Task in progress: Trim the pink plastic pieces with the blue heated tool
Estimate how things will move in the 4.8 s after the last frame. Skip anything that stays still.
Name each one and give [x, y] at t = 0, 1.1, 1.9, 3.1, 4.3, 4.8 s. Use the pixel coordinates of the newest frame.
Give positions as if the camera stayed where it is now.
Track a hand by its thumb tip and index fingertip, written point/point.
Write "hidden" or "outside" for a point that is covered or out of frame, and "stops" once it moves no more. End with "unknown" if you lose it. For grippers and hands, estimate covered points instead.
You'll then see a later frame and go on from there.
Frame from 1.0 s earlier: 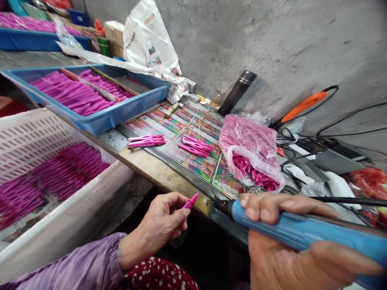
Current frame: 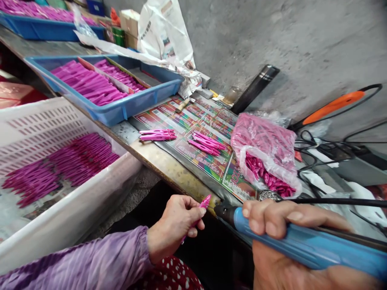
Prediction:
blue corded electric tool: [308, 244] [280, 225] [287, 236] [270, 217] [292, 243] [289, 243]
right hand: [383, 254]/[296, 229] [320, 228]/[264, 216] [350, 263]/[287, 225] [293, 216]/[263, 204] [334, 261]/[280, 222] [304, 244]/[272, 224]

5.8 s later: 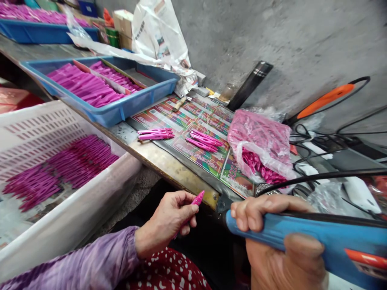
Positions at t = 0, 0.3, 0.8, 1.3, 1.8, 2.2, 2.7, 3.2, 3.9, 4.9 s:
blue corded electric tool: [287, 230] [288, 230] [239, 219] [236, 218] [237, 223] [236, 224] [236, 225] [237, 226] [231, 220] [234, 227]
pink plastic pen-shaped piece: [196, 202] [195, 205] [194, 212] [199, 215] [200, 218] [199, 218] [198, 217] [199, 217] [199, 216] [190, 215]
left hand: [208, 205]/[199, 209] [211, 205]/[200, 209] [204, 200]/[202, 212] [208, 207]/[200, 221] [209, 212]/[200, 228] [208, 210]/[199, 227] [206, 209]/[197, 225] [206, 210]/[198, 226] [206, 210]/[197, 227] [203, 211]/[197, 216]
right hand: [303, 229]/[271, 213] [257, 213]/[259, 211] [206, 210]/[217, 210] [204, 210]/[210, 213] [203, 213]/[209, 215] [202, 214]/[207, 216] [201, 213]/[207, 214] [204, 212]/[206, 212] [200, 213]/[204, 211] [251, 239]/[216, 207]

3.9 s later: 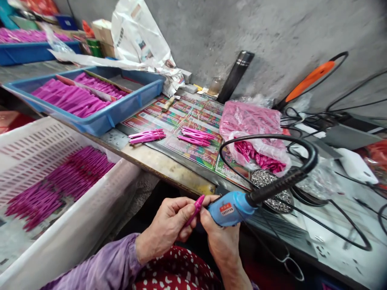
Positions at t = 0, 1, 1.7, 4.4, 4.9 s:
blue corded electric tool: [229, 209] [230, 215] [252, 218] hidden hidden
left hand: [201, 203]/[196, 221] [198, 204]/[196, 211] [202, 208]/[196, 211] [209, 206]/[204, 208] [210, 207]/[202, 210]
right hand: [198, 207]/[202, 205] [245, 224]/[212, 199] [261, 209]/[230, 206] unknown

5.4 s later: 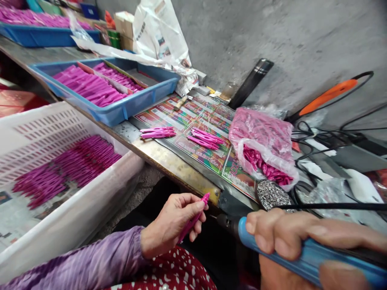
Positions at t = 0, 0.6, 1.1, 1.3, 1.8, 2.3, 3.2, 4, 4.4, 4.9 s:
blue corded electric tool: hidden [237, 214] [237, 216] [239, 218] [238, 220] [235, 223] [237, 217] [310, 227] [347, 217] [344, 178]
pink plastic pen-shaped piece: [197, 214] [201, 210] [201, 213] [202, 215] [201, 214] [201, 212] [198, 209] [190, 211] [194, 199] [201, 193]
left hand: [213, 201]/[206, 211] [209, 201]/[204, 218] [211, 205]/[201, 223] [209, 205]/[202, 226] [209, 206]/[202, 226] [209, 204]/[201, 224] [205, 200]/[199, 221] [202, 196]/[198, 211] [204, 199]/[197, 205] [210, 194]/[202, 201]

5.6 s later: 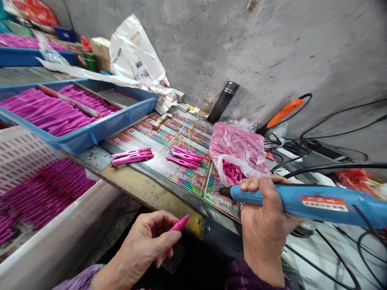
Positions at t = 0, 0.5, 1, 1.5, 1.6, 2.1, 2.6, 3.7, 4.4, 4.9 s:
blue corded electric tool: [299, 201] [290, 249] [299, 269] [297, 271] [297, 270] [295, 270] [293, 272] [293, 271] stops
pink plastic pen-shaped piece: [177, 227] [183, 241] [190, 247] [190, 251] [189, 251] [192, 254] [190, 255] stops
left hand: [188, 232]/[181, 234] [189, 244]/[191, 243] [184, 246]/[184, 249] [180, 251]/[186, 250] [180, 251]/[186, 249] [181, 254]/[190, 245] [180, 257]/[188, 249] [181, 254]/[190, 247] [180, 255]/[188, 253] [181, 253]/[191, 245]
right hand: [257, 176]/[273, 181] [318, 230]/[300, 230] [351, 259]/[312, 241] [348, 262]/[306, 241] [346, 262]/[305, 241] [346, 265]/[304, 242] [344, 265]/[304, 246] [348, 266]/[303, 245] [342, 268]/[299, 246] [334, 264]/[295, 245]

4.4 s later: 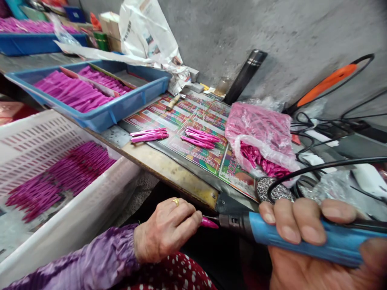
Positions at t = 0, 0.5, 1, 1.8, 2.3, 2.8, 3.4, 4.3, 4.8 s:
blue corded electric tool: [317, 242] [316, 240] [317, 242] [318, 241] [318, 231] [318, 219] [279, 205] [249, 190] [236, 181]
pink plastic pen-shaped piece: [206, 222] [207, 223] [205, 222] [205, 222] [189, 203] [189, 198] [185, 198] [188, 193] [189, 193]
left hand: [197, 220]/[204, 220] [197, 219]/[207, 213] [196, 217]/[204, 215] [198, 221]/[204, 219] [197, 206]/[194, 209] [200, 199]/[193, 204] [199, 199]/[190, 202] stops
right hand: [386, 239]/[329, 219] [380, 233]/[326, 218] [384, 238]/[333, 220] [380, 232]/[328, 219] unknown

